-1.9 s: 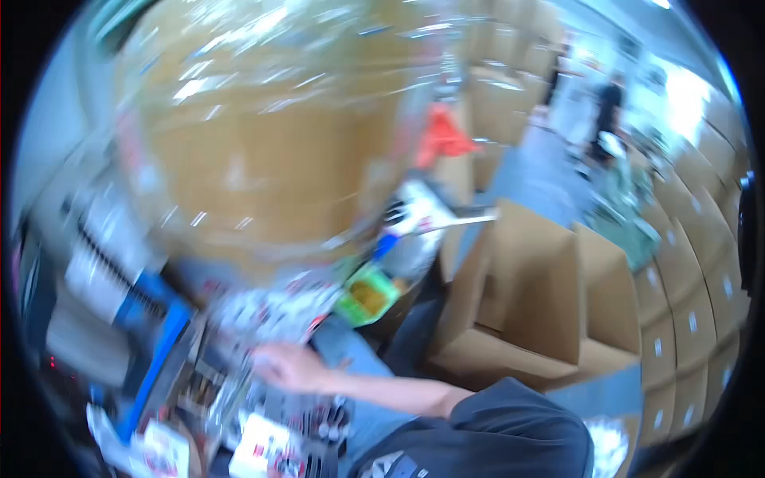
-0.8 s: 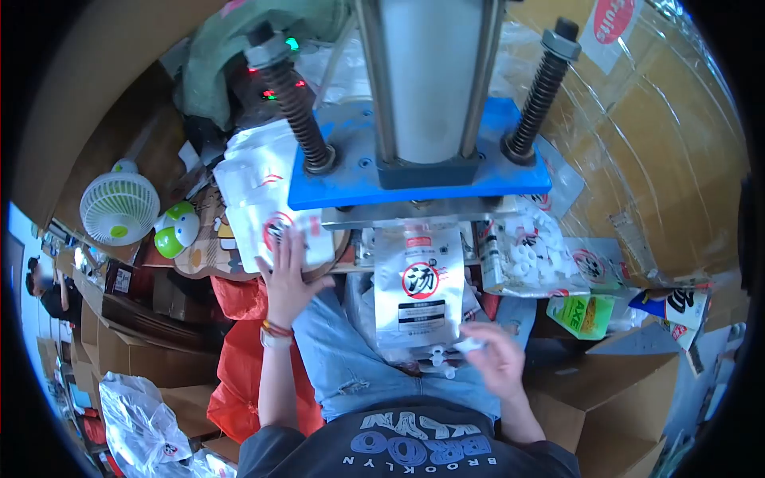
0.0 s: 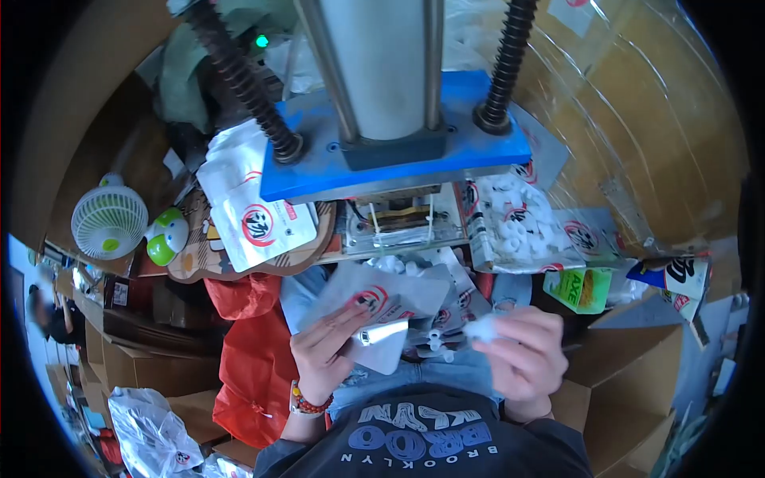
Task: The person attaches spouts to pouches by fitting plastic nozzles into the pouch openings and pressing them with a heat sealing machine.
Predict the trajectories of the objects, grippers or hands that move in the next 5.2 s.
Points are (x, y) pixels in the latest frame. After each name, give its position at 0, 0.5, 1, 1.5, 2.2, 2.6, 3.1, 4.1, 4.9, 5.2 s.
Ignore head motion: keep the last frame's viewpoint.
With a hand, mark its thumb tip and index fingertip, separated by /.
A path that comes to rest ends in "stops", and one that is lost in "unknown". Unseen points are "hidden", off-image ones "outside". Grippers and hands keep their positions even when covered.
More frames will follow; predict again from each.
silver pouch with red logo: (373, 308) (413, 288) (408, 266) (408, 266) hidden hidden hidden hidden hidden hidden
silver pouch with red logo: (261, 225) (261, 225) (262, 227) (337, 296) (404, 266) (452, 293) stops
silver pouch with red logo: hidden hidden hidden (265, 234) (265, 234) (276, 249) (277, 254) (280, 258) (354, 309) (394, 342)
white plastic spout: (480, 329) (406, 219) hidden hidden hidden hidden hidden hidden hidden hidden
white plastic spout: hidden hidden hidden hidden hidden (509, 249) (437, 335) (431, 341) (448, 323) (429, 340)
left hand: (354, 333)/(363, 316) (399, 281)/(405, 278) (316, 261)/(281, 217) (333, 318)/(340, 300) (393, 252)/(398, 245) (317, 279)/(290, 238) (281, 274)/(286, 243) (288, 278)/(291, 251) (350, 334)/(362, 316) (389, 347)/(400, 331)
right hand: (468, 346)/(472, 345) (494, 286)/(526, 233) (499, 255)/(502, 243) (507, 297)/(508, 273) (503, 249)/(508, 231) (501, 263)/(501, 243) (436, 351)/(443, 324) (431, 354)/(431, 341) (445, 339)/(454, 322) (428, 356)/(428, 329)

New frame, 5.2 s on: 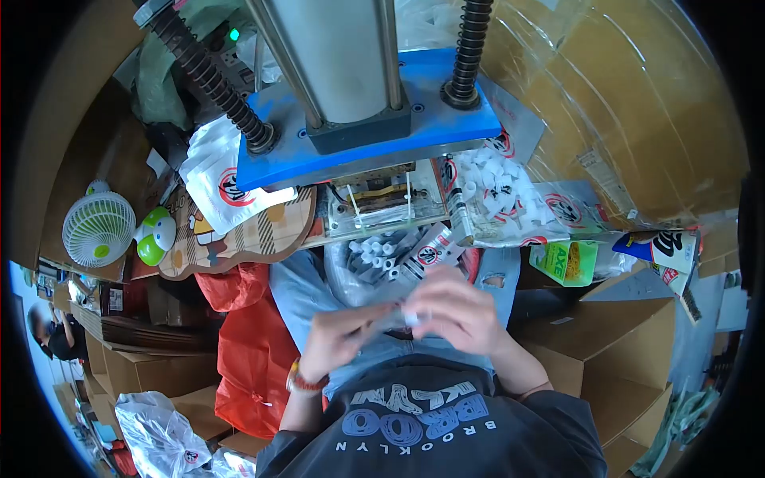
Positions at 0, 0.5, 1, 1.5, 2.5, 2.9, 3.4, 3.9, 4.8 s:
silver pouch with red logo: (377, 320) (384, 243) (386, 245) (386, 245) (386, 245) hidden hidden hidden hidden
silver pouch with red logo: (235, 188) (235, 188) (231, 179) (271, 224) (394, 323) (392, 273) (385, 238) (385, 238) hidden
silver pouch with red logo: hidden hidden hidden hidden (255, 209) (255, 209) (251, 213) (333, 288) (377, 262)
white plastic spout: hidden hidden (487, 232) (505, 250) (390, 277) (380, 204) hidden hidden hidden
left hand: (375, 326)/(384, 310) (369, 227)/(377, 221) (240, 168)/(216, 147) (291, 253)/(280, 227) (382, 327)/(386, 324) (372, 268)/(378, 266) (289, 239)/(253, 203) (333, 319)/(337, 302) (270, 216)/(236, 200)
right hand: (410, 332)/(407, 305) (487, 203)/(488, 186) (487, 241)/(483, 224) (500, 262)/(507, 236) (541, 229)/(537, 213) (478, 216)/(484, 193) (478, 302)/(490, 263) (396, 332)/(383, 317) (498, 228)/(504, 213)

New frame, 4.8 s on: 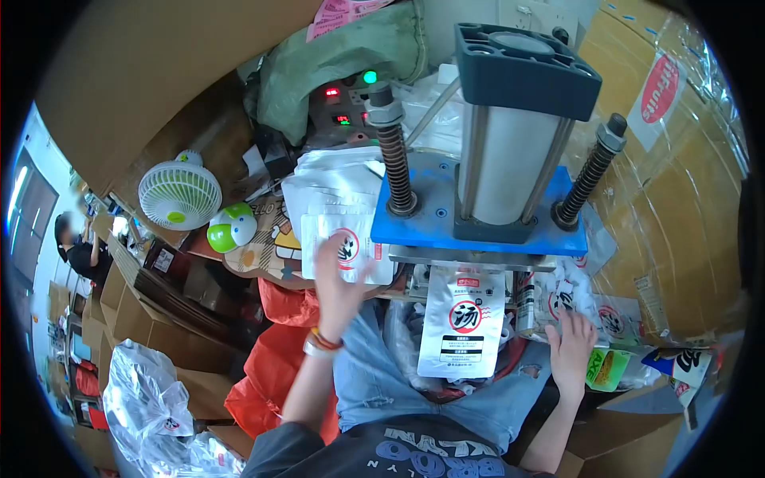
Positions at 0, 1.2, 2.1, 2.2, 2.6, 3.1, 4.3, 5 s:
silver pouch with red logo: (347, 249) (347, 249) (347, 249) (347, 249) (348, 253) (349, 278) (463, 355) (469, 321)
silver pouch with red logo: hidden hidden hidden hidden hidden (344, 244) (344, 244) (362, 287)
left hand: (370, 262)/(343, 237) (277, 164)/(260, 148) (331, 234)/(310, 190) (357, 257)/(340, 209) (372, 295)/(359, 260) (351, 297)/(357, 283) (449, 346)/(451, 346) (356, 310)/(359, 296)
right hand: (555, 326)/(563, 315) (554, 319)/(551, 318) (561, 338)/(565, 328) (511, 369)/(517, 355) (442, 355)/(447, 347) (553, 301)/(555, 282) (533, 353)/(550, 325) (544, 336)/(554, 324)

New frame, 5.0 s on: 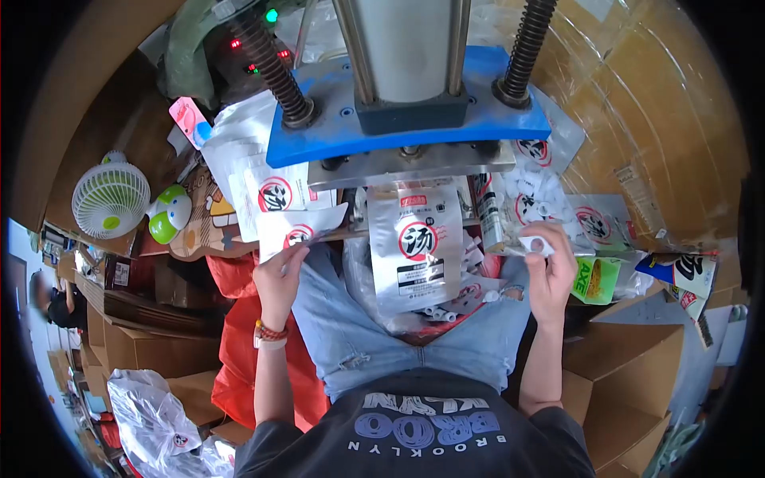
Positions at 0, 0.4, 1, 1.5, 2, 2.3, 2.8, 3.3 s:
silver pouch with red logo: (299, 233) (373, 327) (411, 244) (401, 249) hidden hidden hidden hidden
silver pouch with red logo: (276, 195) (276, 195) (276, 195) (289, 262) (418, 296) (414, 248) (415, 241) (415, 241)
silver pouch with red logo: hidden hidden hidden (276, 207) (276, 207) (276, 207) (283, 214) (375, 338)
white plastic spout: (534, 245) (431, 357) hidden hidden hidden hidden hidden hidden
white plastic spout: hidden hidden hidden (517, 289) (431, 233) hidden hidden hidden
white plastic spout: hidden hidden hidden hidden hidden hidden (522, 232) (450, 391)
left hand: (299, 261)/(299, 244) (365, 347)/(379, 328) (404, 227)/(403, 214) (294, 284)/(299, 266) (398, 299)/(399, 299) (396, 228)/(404, 227) (312, 252)/(292, 223) (373, 358)/(375, 337)
right hand: (519, 248)/(527, 231) (417, 376)/(424, 345) (516, 235)/(518, 227) (493, 296)/(524, 271) (446, 325)/(477, 243) (535, 216)/(538, 204) (514, 249)/(519, 227) (457, 382)/(439, 380)

